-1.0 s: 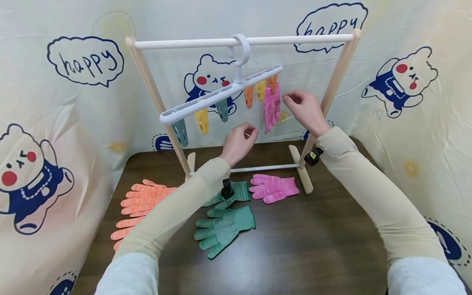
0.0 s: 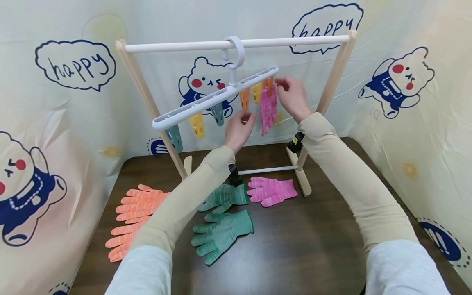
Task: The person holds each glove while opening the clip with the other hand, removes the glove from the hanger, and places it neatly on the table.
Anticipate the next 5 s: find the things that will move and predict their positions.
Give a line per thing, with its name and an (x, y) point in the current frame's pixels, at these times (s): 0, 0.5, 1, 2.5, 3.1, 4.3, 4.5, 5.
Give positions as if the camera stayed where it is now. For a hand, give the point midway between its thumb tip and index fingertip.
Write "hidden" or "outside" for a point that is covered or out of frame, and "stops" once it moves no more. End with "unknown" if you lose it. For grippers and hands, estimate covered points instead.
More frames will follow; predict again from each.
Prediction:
pink knit glove: (268, 109) (268, 109) (269, 110) (274, 120) (274, 124) (268, 138) (267, 142) (266, 151)
left hand: (248, 115) (253, 108) (257, 106) (263, 108) (262, 109) (260, 126) (259, 131) (258, 139)
right hand: (271, 82) (269, 82) (266, 84) (268, 86) (270, 86) (271, 87) (271, 87) (271, 92)

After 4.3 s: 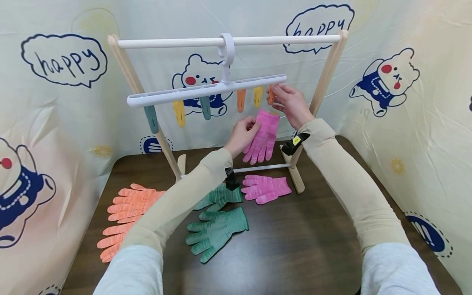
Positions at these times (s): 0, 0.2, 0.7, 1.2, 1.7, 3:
pink knit glove: (263, 136) (261, 140) (260, 149) (262, 166) (270, 178) (277, 212)
left hand: (254, 124) (253, 129) (253, 137) (257, 151) (265, 165) (278, 199)
right hand: (265, 86) (266, 86) (265, 90) (267, 101) (271, 120) (285, 152)

